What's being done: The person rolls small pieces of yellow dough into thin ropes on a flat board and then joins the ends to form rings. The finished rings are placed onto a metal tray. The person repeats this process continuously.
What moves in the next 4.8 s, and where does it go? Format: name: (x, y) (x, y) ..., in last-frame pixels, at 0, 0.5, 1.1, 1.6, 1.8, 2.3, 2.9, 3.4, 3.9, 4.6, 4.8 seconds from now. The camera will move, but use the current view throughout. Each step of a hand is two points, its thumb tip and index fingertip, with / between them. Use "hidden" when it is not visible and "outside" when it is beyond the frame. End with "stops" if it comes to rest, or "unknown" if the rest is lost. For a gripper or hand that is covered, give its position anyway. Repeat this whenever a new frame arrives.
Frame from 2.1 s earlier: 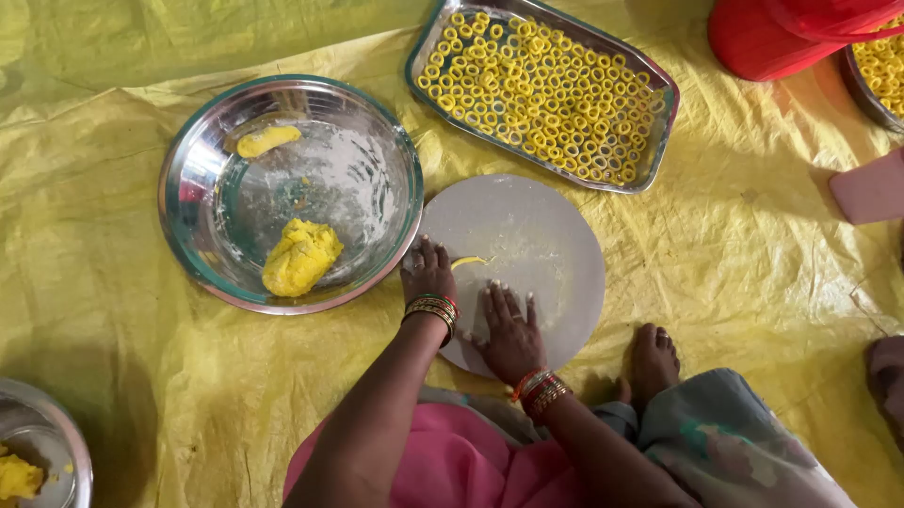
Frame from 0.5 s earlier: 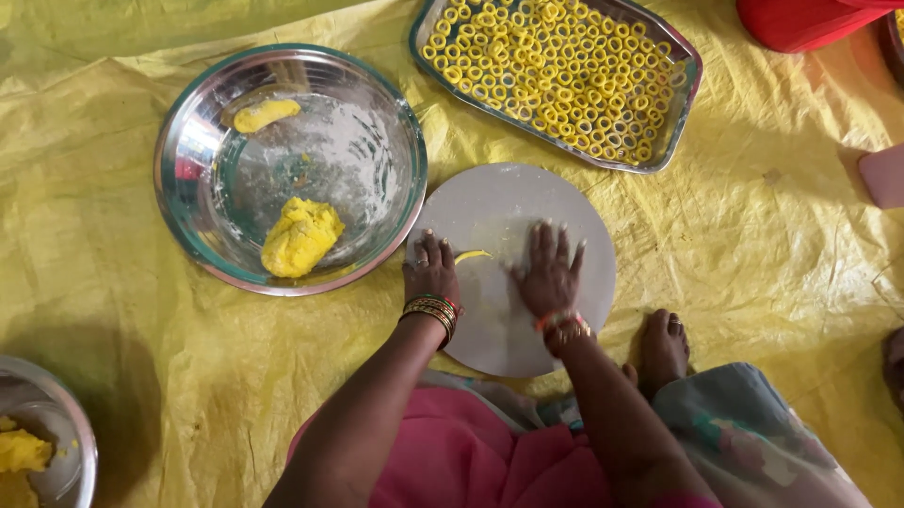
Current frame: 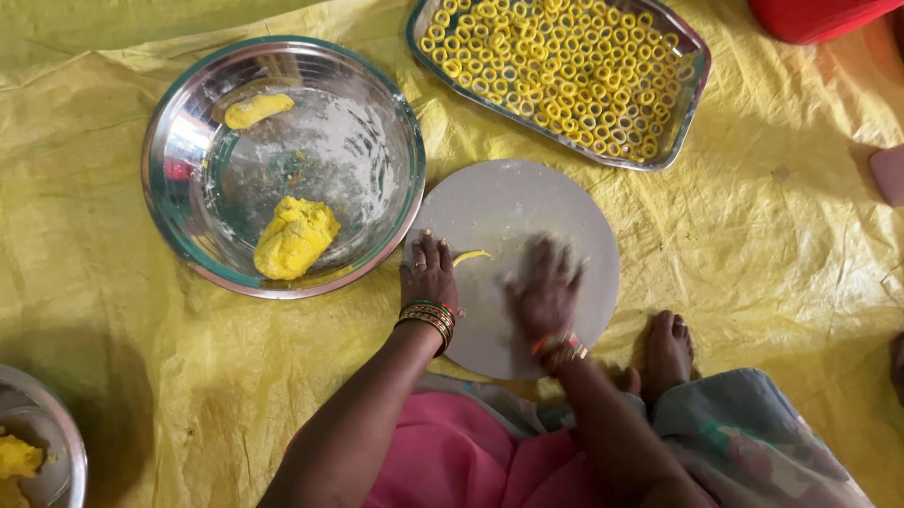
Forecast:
thin yellow dough rope: (470, 254) (470, 254) (470, 254) (470, 254) (470, 254) (470, 254) (496, 266) (518, 275) (516, 246) (533, 238) (545, 300)
left hand: (460, 311)/(441, 238) (466, 311)/(446, 235) (469, 330)/(445, 241) (470, 332)/(446, 243) (473, 330)/(444, 243) (479, 327)/(445, 241) (480, 322)/(454, 244) (478, 293)/(447, 247) (478, 288)/(449, 240) stops
right hand: (505, 278)/(538, 239) (521, 262)/(549, 223) (514, 262)/(535, 212) (533, 269)/(560, 223) (540, 258)/(570, 216) (549, 223)/(574, 179) (475, 285)/(480, 253) (561, 277)/(558, 258) (512, 185)/(545, 146) (534, 176)/(571, 141) (482, 267)/(497, 223)

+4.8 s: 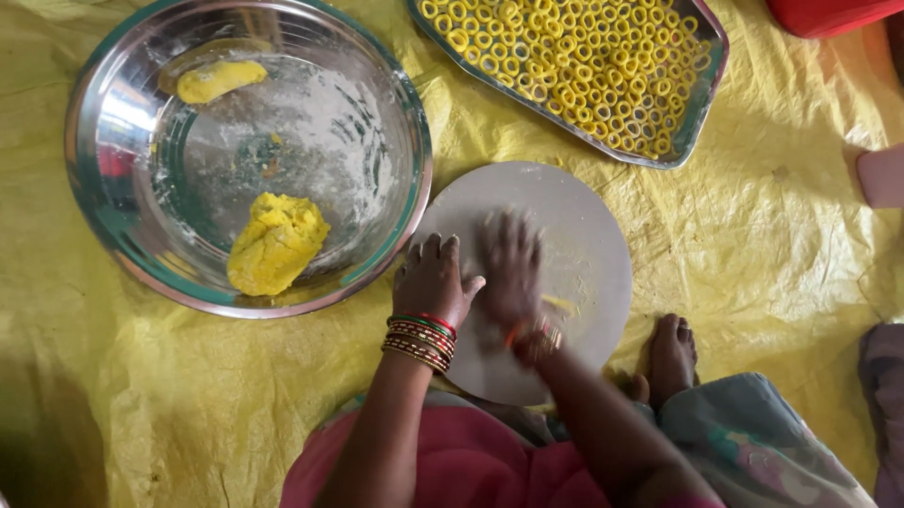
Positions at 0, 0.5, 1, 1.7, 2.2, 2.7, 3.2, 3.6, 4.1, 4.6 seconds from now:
thin yellow dough rope: (554, 302) (539, 314) hidden hidden hidden hidden (526, 337) hidden hidden hidden
right hand: (474, 264)/(493, 217) (545, 295)/(540, 292) (585, 244)/(618, 219) (523, 278)/(541, 232) (506, 294)/(523, 240) (487, 280)/(490, 224) (455, 316)/(465, 264) (550, 260)/(580, 223) (528, 280)/(543, 240) (547, 253)/(574, 213)

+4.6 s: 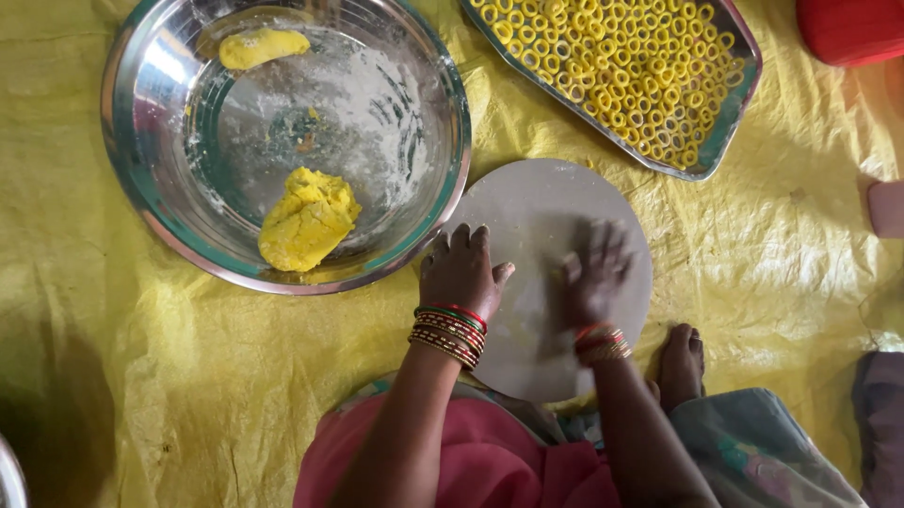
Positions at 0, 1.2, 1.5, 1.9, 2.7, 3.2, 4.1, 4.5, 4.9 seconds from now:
thin yellow dough rope: hidden (551, 337) (537, 322) (521, 307) stops
left hand: (509, 267)/(481, 227) (508, 268)/(477, 229) (508, 266)/(480, 227) (484, 258)/(479, 228) (471, 263)/(478, 226) (475, 267)/(478, 231) stops
right hand: (566, 256)/(598, 219) (488, 322)/(489, 272) (541, 239)/(568, 196) (574, 198)/(616, 161) (566, 217)/(607, 175) (544, 284)/(572, 248) (594, 175)/(632, 144) (514, 268)/(548, 223) (551, 251)/(581, 208)

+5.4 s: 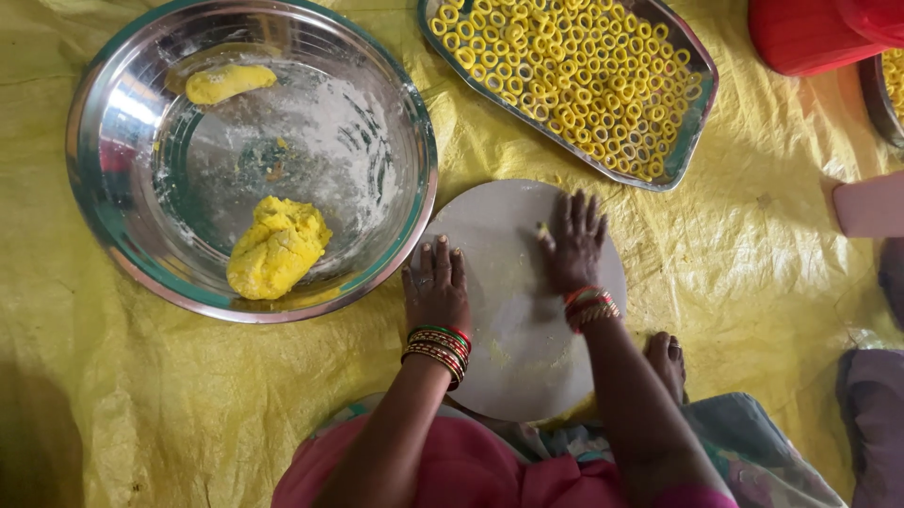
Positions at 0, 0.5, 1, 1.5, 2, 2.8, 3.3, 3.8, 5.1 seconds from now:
thin yellow dough rope: (498, 322) (498, 322) (505, 308) (504, 305) (490, 310) (519, 269) hidden hidden (532, 257)
left hand: (456, 280)/(454, 246) (459, 258)/(447, 259) (458, 251)/(446, 255) (473, 261)/(451, 262) (473, 263)/(454, 261) (475, 265)/(454, 261) stops
right hand: (538, 230)/(567, 188) (500, 268)/(525, 223) (497, 273)/(522, 225) (502, 288)/(532, 242) (500, 304)/(524, 253) (520, 226)/(550, 182) (468, 240)/(492, 195) (487, 228)/(510, 184) (547, 239)/(573, 195)

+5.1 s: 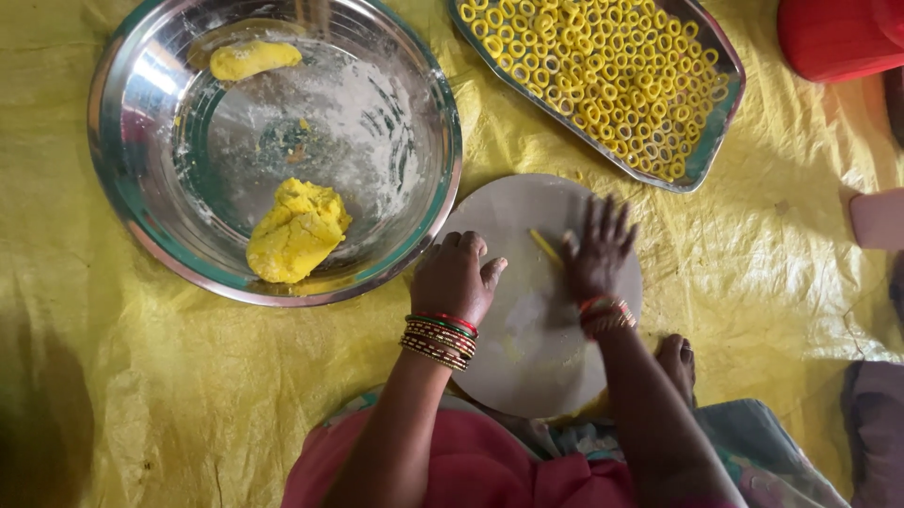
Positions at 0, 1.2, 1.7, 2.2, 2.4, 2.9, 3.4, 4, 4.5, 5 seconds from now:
thin yellow dough rope: (551, 253) (545, 249) (558, 265) (560, 247) (528, 264) (529, 254) (548, 245) (516, 255) (558, 234) (549, 234)
right hand: (566, 235)/(596, 192) (557, 245)/(587, 198) (592, 223)/(628, 190) (595, 214)/(634, 183) (548, 269)/(578, 224) (550, 250)/(578, 203) (558, 226)/(590, 182) (525, 258)/(544, 207) (581, 210)/(613, 171) (561, 239)/(588, 192)

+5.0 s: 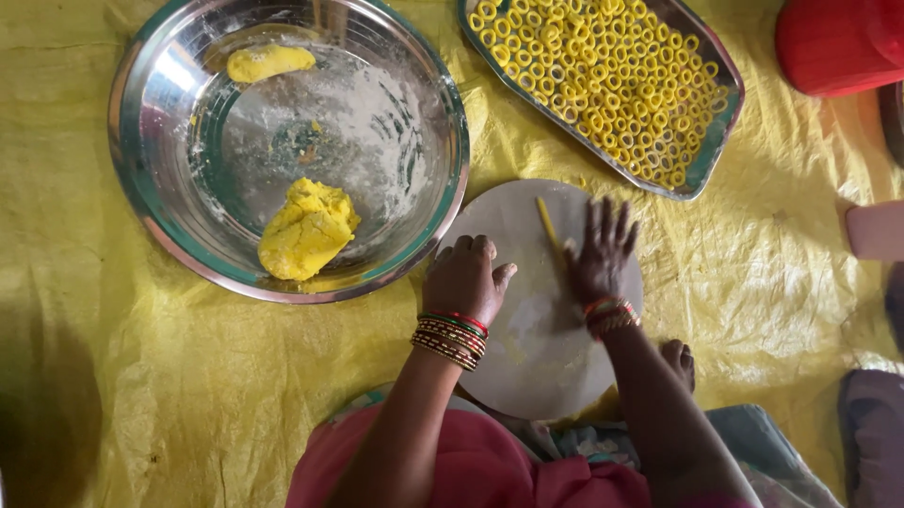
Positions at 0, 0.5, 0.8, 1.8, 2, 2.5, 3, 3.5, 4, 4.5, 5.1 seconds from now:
thin yellow dough rope: (554, 237) (536, 252) (579, 243) (549, 309) (542, 331) (579, 408) (587, 463) outside (775, 476) (742, 439) (723, 433)
left hand: (512, 269)/(490, 254) (511, 267)/(489, 252) (511, 268)/(487, 254) (533, 305)/(524, 288) (518, 307)/(507, 290) (530, 373)/(517, 348) (553, 421)/(536, 382) (605, 446)/(590, 408) (676, 407)/(669, 389) (655, 374)/(644, 366) (644, 359)/(638, 356)
right hand: (565, 244)/(592, 198) (546, 265)/(566, 216) (651, 215)/(644, 207) (564, 314)/(550, 303) (549, 334)/(538, 325) (595, 366)/(576, 363) (573, 407)/(562, 372) (689, 443)/(674, 404) (736, 421)/(709, 408) (726, 382)/(698, 382) (705, 386)/(685, 375)

